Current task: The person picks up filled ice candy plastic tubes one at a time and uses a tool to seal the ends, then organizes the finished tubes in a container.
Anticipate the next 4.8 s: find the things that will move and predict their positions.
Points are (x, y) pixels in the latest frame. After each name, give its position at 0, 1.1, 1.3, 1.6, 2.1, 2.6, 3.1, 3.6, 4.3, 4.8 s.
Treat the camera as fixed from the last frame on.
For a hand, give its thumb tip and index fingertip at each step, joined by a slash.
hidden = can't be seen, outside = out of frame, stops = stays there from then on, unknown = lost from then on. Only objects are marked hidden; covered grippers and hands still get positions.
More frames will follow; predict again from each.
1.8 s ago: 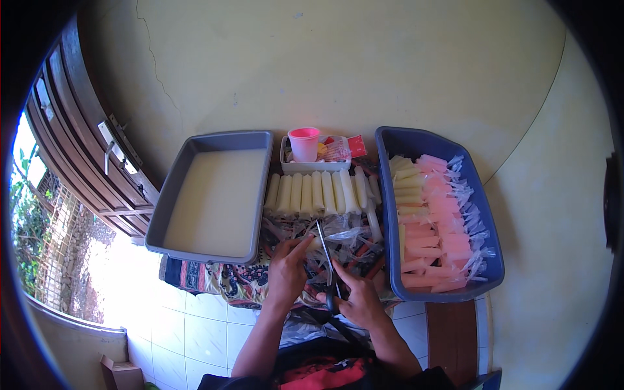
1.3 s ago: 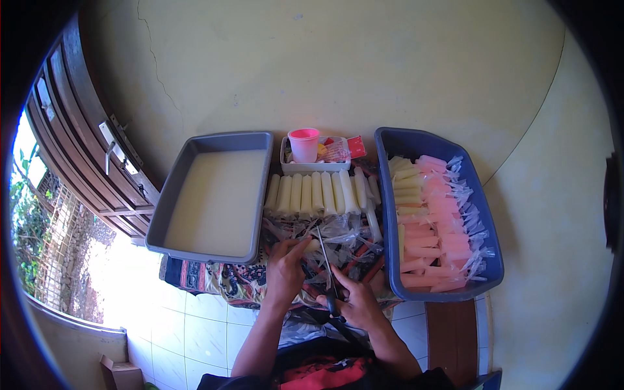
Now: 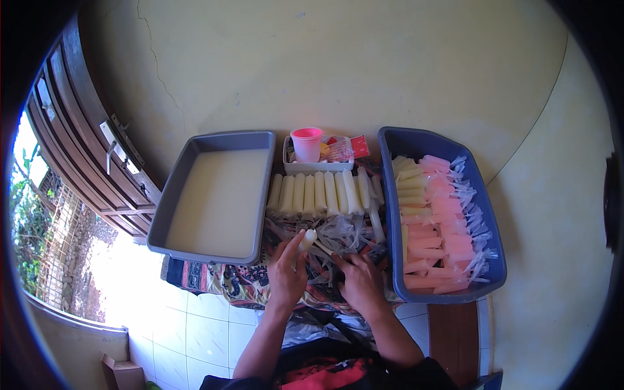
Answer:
pale yellow ice candy tube: (303, 248) (323, 194) (337, 186) (338, 190) stops
left hand: (302, 254)/(303, 230) (324, 198)/(316, 183) (332, 193)/(329, 182) (329, 201)/(335, 187) (329, 207)/(333, 190) (329, 208)/(334, 191) (320, 209)/(328, 190) (336, 244)/(346, 227) (400, 218)/(414, 207) (398, 219)/(411, 208)
right hand: (344, 281)/(335, 254) (322, 221)/(334, 186) (331, 206)/(342, 179) (338, 205)/(345, 186) (336, 208)/(342, 189) (334, 211)/(344, 190) (341, 217)/(354, 189) (360, 261)/(378, 226) (420, 230)/(442, 200) (394, 257)/(409, 230)

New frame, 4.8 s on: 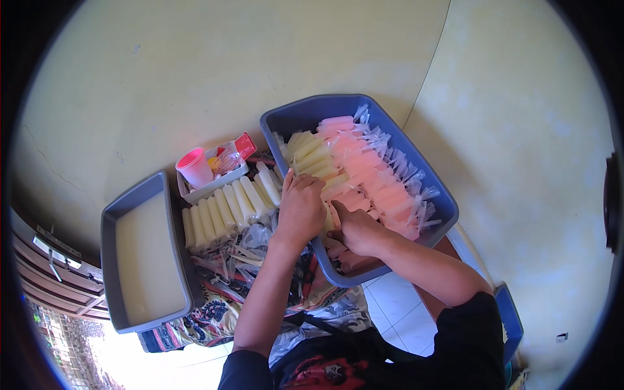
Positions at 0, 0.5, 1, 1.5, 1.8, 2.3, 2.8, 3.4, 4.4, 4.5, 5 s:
black-handled scissors: (298, 283) (298, 283) (298, 283) (298, 283) (298, 283) (278, 266) (270, 265) (269, 280) (272, 286) (271, 288) (271, 279)
pale yellow ice candy tube: (329, 219) (328, 219) (322, 202) (234, 253) (230, 256) (235, 258) (226, 260) (232, 268) (241, 277) stops
left hand: (314, 201)/(323, 184) (313, 194)/(323, 180) (313, 194)/(305, 178) (238, 254)/(222, 235) (236, 258)/(220, 241) (240, 262)/(227, 248) (231, 264)/(219, 248) (232, 278)/(228, 254) (239, 296)/(238, 267) stops
right hand: (329, 237)/(333, 204) (337, 229)/(330, 211) (331, 229)/(329, 198) (256, 284)/(244, 249) (259, 287)/(248, 253) (289, 286)/(283, 260) (287, 293)/(278, 261) (275, 318)/(270, 263) (269, 320)/(270, 272) (269, 322)/(269, 273) (273, 311)/(270, 263)

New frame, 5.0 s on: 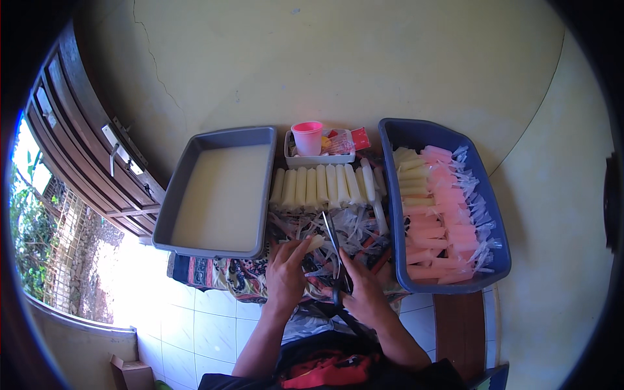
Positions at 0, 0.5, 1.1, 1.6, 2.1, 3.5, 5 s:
pale yellow ice candy tube: (308, 247) (311, 247) (314, 247) (328, 235) (353, 189) (361, 185) hidden
left hand: (297, 262)/(310, 237) (301, 256)/(310, 237) (307, 255)/(313, 237) (328, 243)/(321, 223) (342, 197)/(342, 177) (350, 205)/(356, 184) (411, 182)/(417, 167)
right hand: (325, 291)/(344, 247) (340, 279)/(339, 247) (335, 280)/(336, 246) (323, 261)/(336, 225) (348, 214)/(359, 186) (358, 214)/(366, 191) (451, 185)/(464, 156)

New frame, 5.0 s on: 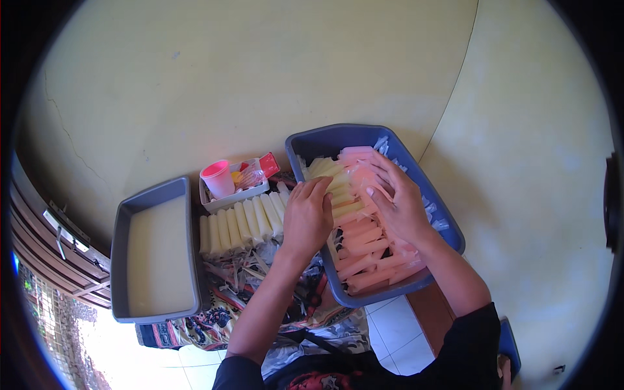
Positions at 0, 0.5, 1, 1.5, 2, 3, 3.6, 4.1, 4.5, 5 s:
black-handled scissors: (293, 300) (293, 300) (293, 300) (293, 300) (293, 300) (293, 300) (284, 282) (285, 284) (280, 292) (277, 294)
pale yellow ice candy tube: hidden (328, 177) (330, 175) (316, 195) (279, 266) (249, 279) (250, 277) (242, 266) (247, 276) (252, 283)
left hand: (326, 196)/(329, 179) (322, 187)/(321, 178) (324, 176)/(324, 165) (317, 188)/(302, 164) (279, 262)/(262, 240) (253, 288)/(246, 271) (253, 287)/(246, 270) (243, 277)/(239, 259) (246, 284)/(244, 267) (250, 292)/(251, 277)
right hand: (369, 188)/(377, 152) (334, 182)/(330, 165) (333, 184)/(330, 166) (317, 212)/(318, 181) (284, 274)/(282, 232) (290, 304)/(291, 275) (293, 307)/(292, 280) (290, 323)/(297, 282) (284, 327)/(288, 280) (281, 325)/(285, 280)

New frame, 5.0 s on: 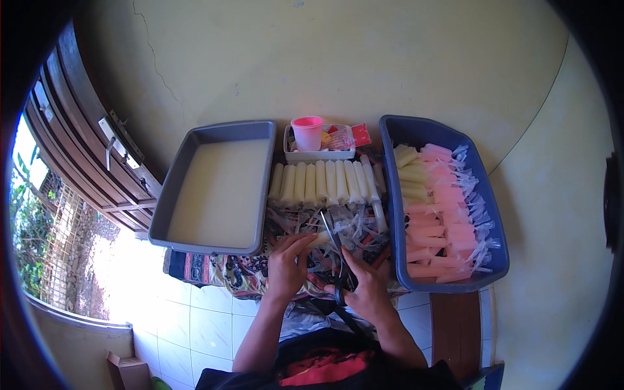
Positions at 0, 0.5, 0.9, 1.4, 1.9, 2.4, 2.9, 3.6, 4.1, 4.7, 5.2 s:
black-handled scissors: (340, 257) (339, 264) (340, 269) (344, 252) (343, 251) (348, 240) stops
pale yellow ice candy tube: (313, 242) (311, 244) (306, 242) (308, 242) (311, 243) (317, 233) (304, 207) (287, 184) (285, 182) (287, 177) (289, 176)
left hand: (307, 250)/(314, 235) (303, 253)/(312, 238) (299, 251)/(306, 236) (301, 252)/(307, 236) (307, 253)/(309, 236) (318, 243)/(310, 226) (307, 222)/(298, 204) (284, 211)/(282, 194) (294, 211)/(283, 187) (291, 213)/(277, 188) (300, 208)/(283, 181)
right hand: (326, 291)/(346, 248) (326, 294)/(343, 252) (326, 299)/(341, 259) (341, 279)/(348, 241) (344, 272)/(344, 239) (331, 243)/(335, 215) (305, 201)/(311, 179) (293, 188)/(295, 164) (293, 190)/(291, 164) (288, 196)/(281, 179) (294, 195)/(287, 175)

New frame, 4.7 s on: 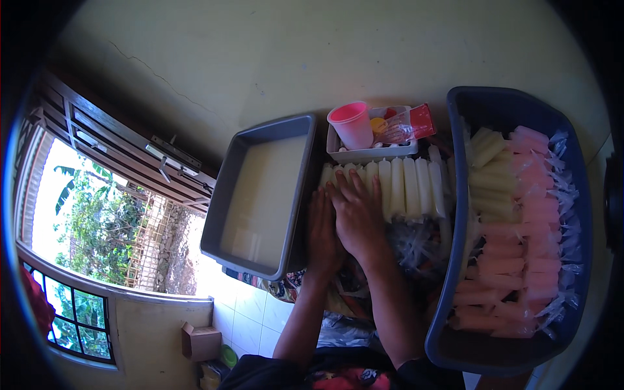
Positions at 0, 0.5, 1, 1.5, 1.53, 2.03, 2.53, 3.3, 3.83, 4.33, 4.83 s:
pale yellow ice candy tube: hidden hidden hidden hidden hidden hidden hidden (505, 184) (502, 185) (513, 175) (412, 260)
left hand: (344, 221)/(326, 192) (351, 218)/(332, 185) (354, 243)/(348, 210) (363, 269)/(359, 243) (363, 271)/(360, 244) (368, 278)/(365, 255) (378, 280)/(378, 256) (487, 182)/(488, 176) (491, 182)/(493, 172) (511, 178)/(510, 160) (407, 250)/(405, 226)
right hand: (339, 202)/(331, 181) (345, 200)/(337, 176) (368, 231)/(368, 194) (390, 273)/(393, 242) (390, 275)/(393, 245) (394, 285)/(397, 259) (398, 299)/(408, 270) (503, 195)/(504, 173) (501, 199)/(501, 181) (509, 202)/(520, 172) (391, 301)/(433, 248)

